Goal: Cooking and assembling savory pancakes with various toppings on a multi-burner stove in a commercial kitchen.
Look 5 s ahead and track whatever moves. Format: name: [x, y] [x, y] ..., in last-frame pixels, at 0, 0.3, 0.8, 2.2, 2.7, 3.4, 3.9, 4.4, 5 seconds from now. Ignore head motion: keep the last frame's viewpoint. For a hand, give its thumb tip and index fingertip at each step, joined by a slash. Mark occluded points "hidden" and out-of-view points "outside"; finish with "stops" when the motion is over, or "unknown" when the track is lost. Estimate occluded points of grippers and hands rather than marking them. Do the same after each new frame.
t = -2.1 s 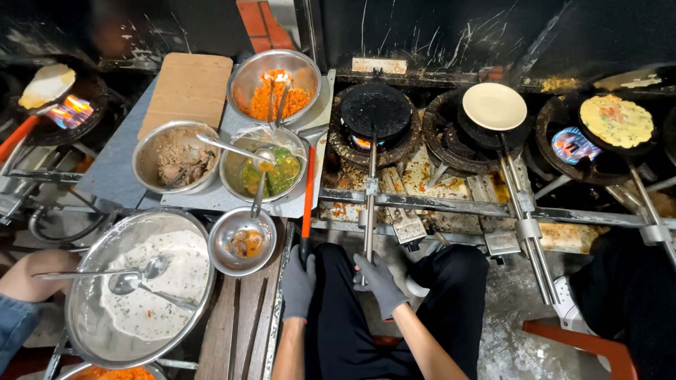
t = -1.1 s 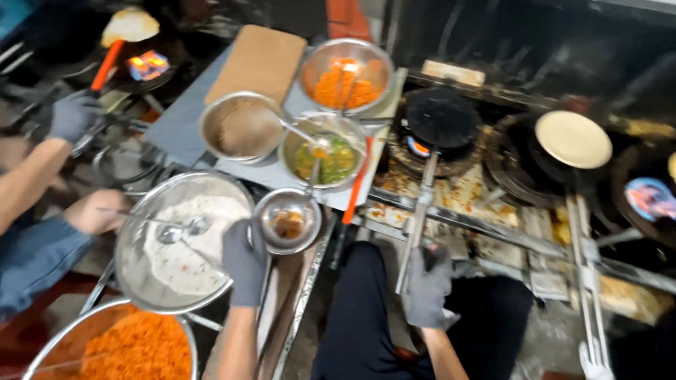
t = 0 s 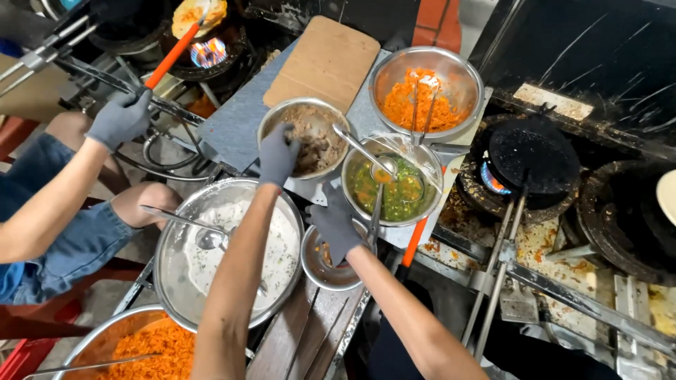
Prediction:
orange-handled metal scraper: [416, 234] [416, 234] [416, 234] [416, 234] [416, 234] [416, 234] [416, 234] [432, 228] [441, 263]
black long-handled pancake press lid: [533, 155] [533, 155] [533, 155] [533, 155] [533, 155] [533, 155] [533, 155] [541, 165] [569, 176]
small metal pâté spoon: [296, 137] [303, 139] [303, 150] [296, 149] [299, 157] stops
left hand: [299, 142]/[296, 135] [295, 131]/[297, 130] [290, 156]/[292, 152] [292, 166]/[296, 163] [267, 160]/[282, 161] [288, 220]/[289, 220] [451, 337]/[434, 312] [420, 303]/[409, 294] [412, 341]/[404, 322]
right hand: [314, 207]/[323, 183] [312, 204]/[325, 178] [313, 201]/[322, 174] [315, 198]/[327, 169] [317, 200]/[330, 173] [495, 336]/[494, 319] [463, 320]/[474, 308] [463, 318]/[472, 312] [495, 350]/[509, 324]

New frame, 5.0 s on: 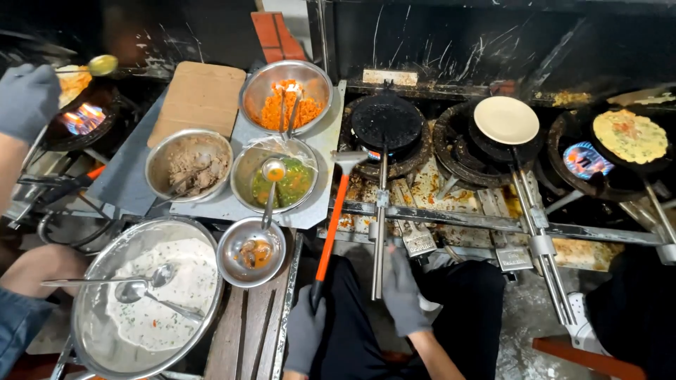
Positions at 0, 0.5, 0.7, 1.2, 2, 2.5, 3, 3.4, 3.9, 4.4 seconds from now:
orange-handled metal scraper: [334, 227] [361, 220] [364, 211] [372, 171] [313, 191] stops
black long-handled pancake press lid: [386, 121] [387, 117] [386, 114] [386, 109] [374, 97] [365, 102] [368, 97] [394, 68] [401, 52] [395, 53]
yellow savory pancake: hidden [360, 131] [360, 131] [379, 132] [375, 117] stops
small metal pâté spoon: [190, 176] [190, 176] [190, 176] [190, 176] [190, 176] [190, 176] [170, 190] [279, 127] [377, 100] [381, 106]
left hand: [324, 298]/[314, 285] [350, 282]/[343, 260] [352, 274]/[345, 252] [368, 220]/[359, 203] [256, 246]/[245, 240] [135, 196]/[133, 204] [140, 194]/[157, 191] [232, 139]/[250, 141] [373, 115]/[377, 102] [366, 122]/[379, 109]
right hand: [388, 275]/[391, 251] [366, 254]/[367, 258] [367, 249]/[367, 252] [370, 225]/[370, 235] [371, 208]/[369, 219] [366, 217]/[367, 220] [385, 191]/[381, 208] [426, 40]/[431, 51] outside outside

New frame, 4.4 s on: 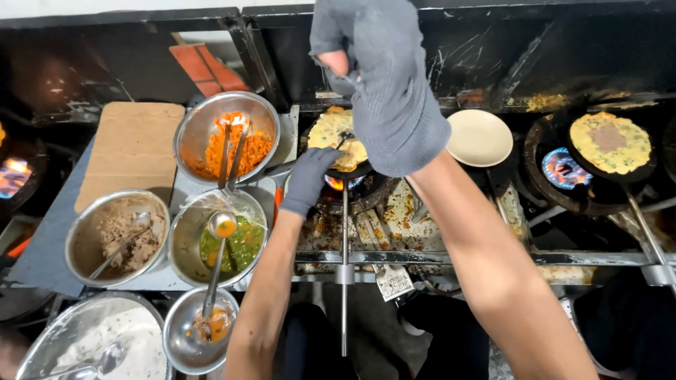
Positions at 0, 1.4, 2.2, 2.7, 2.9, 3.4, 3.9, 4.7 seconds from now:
black long-handled pancake press lid: [343, 96] [340, 101] [343, 101] [340, 112] [338, 120] [311, 168] [324, 183] [341, 166]
small metal pâté spoon: [341, 141] [328, 141] [324, 144] [336, 149] [332, 147] [106, 260] hidden hidden
left hand: [324, 167]/[337, 153] [318, 159]/[322, 148] [319, 155]/[319, 150] [329, 164]/[333, 156] [326, 162]/[328, 154] [122, 268]/[119, 260] [113, 328]/[83, 308] [118, 331]/[119, 324]
right hand: [340, 21]/[343, 69] [344, 31]/[340, 79] [339, 39]/[342, 85] [364, 60]/[351, 106] [362, 87]/[349, 114] [364, 302]/[356, 304] [361, 365]/[363, 360] outside/[347, 374]

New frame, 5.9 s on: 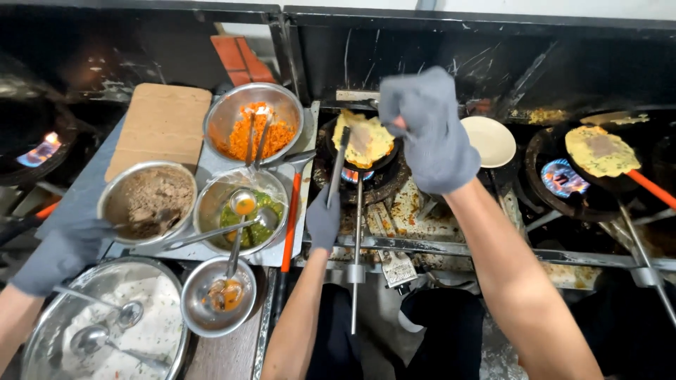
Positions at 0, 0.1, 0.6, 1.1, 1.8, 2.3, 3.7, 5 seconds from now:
orange-handled metal scraper: [290, 227] [290, 227] [290, 227] [290, 227] [290, 227] [290, 227] [346, 244] [369, 154]
black long-handled pancake press lid: [370, 103] [364, 114] [340, 162] hidden hidden hidden [378, 136] [406, 111]
yellow savory pancake: [363, 139] [355, 152] [234, 304] outside outside outside hidden hidden
long dark metal tongs: [338, 169] [333, 182] outside outside outside outside outside outside
left hand: [336, 192]/[331, 185] [326, 211]/[318, 202] outside outside outside outside [339, 315]/[325, 290] [356, 181]/[352, 181]
right hand: [394, 118]/[408, 127] [398, 153]/[401, 145] [360, 334]/[359, 332] outside outside outside [396, 203]/[392, 190] [446, 115]/[443, 119]

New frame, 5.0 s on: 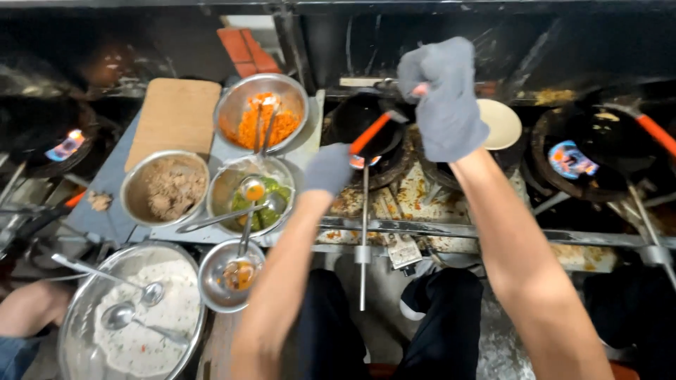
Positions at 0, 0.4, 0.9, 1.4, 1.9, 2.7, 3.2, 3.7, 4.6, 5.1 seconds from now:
orange-handled metal scraper: [364, 138] [307, 227] [279, 249] stops
black long-handled pancake press lid: [382, 84] [361, 109] [334, 144] [326, 150] [329, 149] [327, 152] [327, 158] [338, 146] [346, 79] [349, 80]
steel batter ladle: [144, 325] [144, 325] [144, 325] [133, 329] [129, 374] [157, 371] outside [140, 352] [339, 133] [341, 125]
left hand: [349, 162]/[346, 163] [296, 286]/[291, 269] [167, 361]/[168, 354] [178, 336]/[179, 336] [100, 378]/[105, 379] outside outside outside [331, 147]/[332, 141] [340, 150]/[339, 138]
right hand: [415, 85]/[420, 93] [387, 137]/[408, 154] [360, 314]/[352, 299] [341, 306]/[349, 305] [343, 305]/[353, 303] [341, 304]/[350, 305] [340, 310]/[352, 307] [347, 304]/[354, 302] [339, 69]/[360, 74] [350, 76]/[355, 66]

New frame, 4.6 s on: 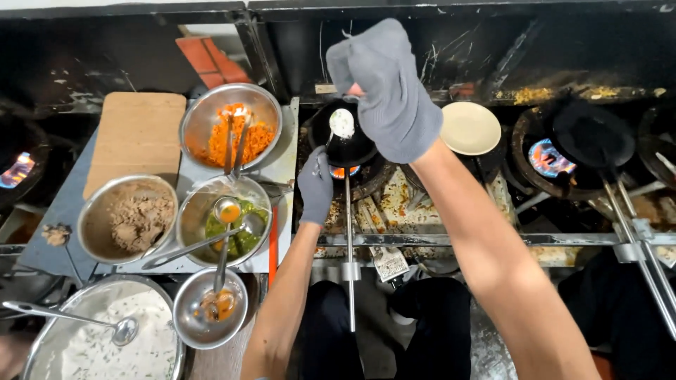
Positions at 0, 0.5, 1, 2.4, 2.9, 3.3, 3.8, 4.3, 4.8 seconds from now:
black long-handled pancake press lid: [340, 91] [340, 89] [342, 89] [315, 119] [327, 101] [321, 96] [334, 97] [333, 100] [327, 99]
steel batter ladle: [330, 141] [331, 133] [331, 138] outside stops
short steel topping tongs: [235, 145] [235, 145] [235, 145] [235, 145] [230, 145] [229, 155] [229, 146] [222, 152] [221, 161]
left hand: [322, 156]/[322, 148] [332, 158]/[329, 145] [316, 150]/[319, 145] [228, 204]/[212, 196] [230, 165]/[219, 165] [228, 171]/[219, 176] [223, 163]/[219, 165] [215, 177]/[211, 172] [218, 182]/[214, 177]
right hand: [333, 81]/[354, 83] [342, 84]/[346, 73] [348, 77]/[346, 75] [353, 116]/[383, 114] [372, 102]/[392, 97] [379, 95]/[401, 94] [389, 99]/[399, 92] [376, 94]/[391, 95] [363, 89]/[380, 88]

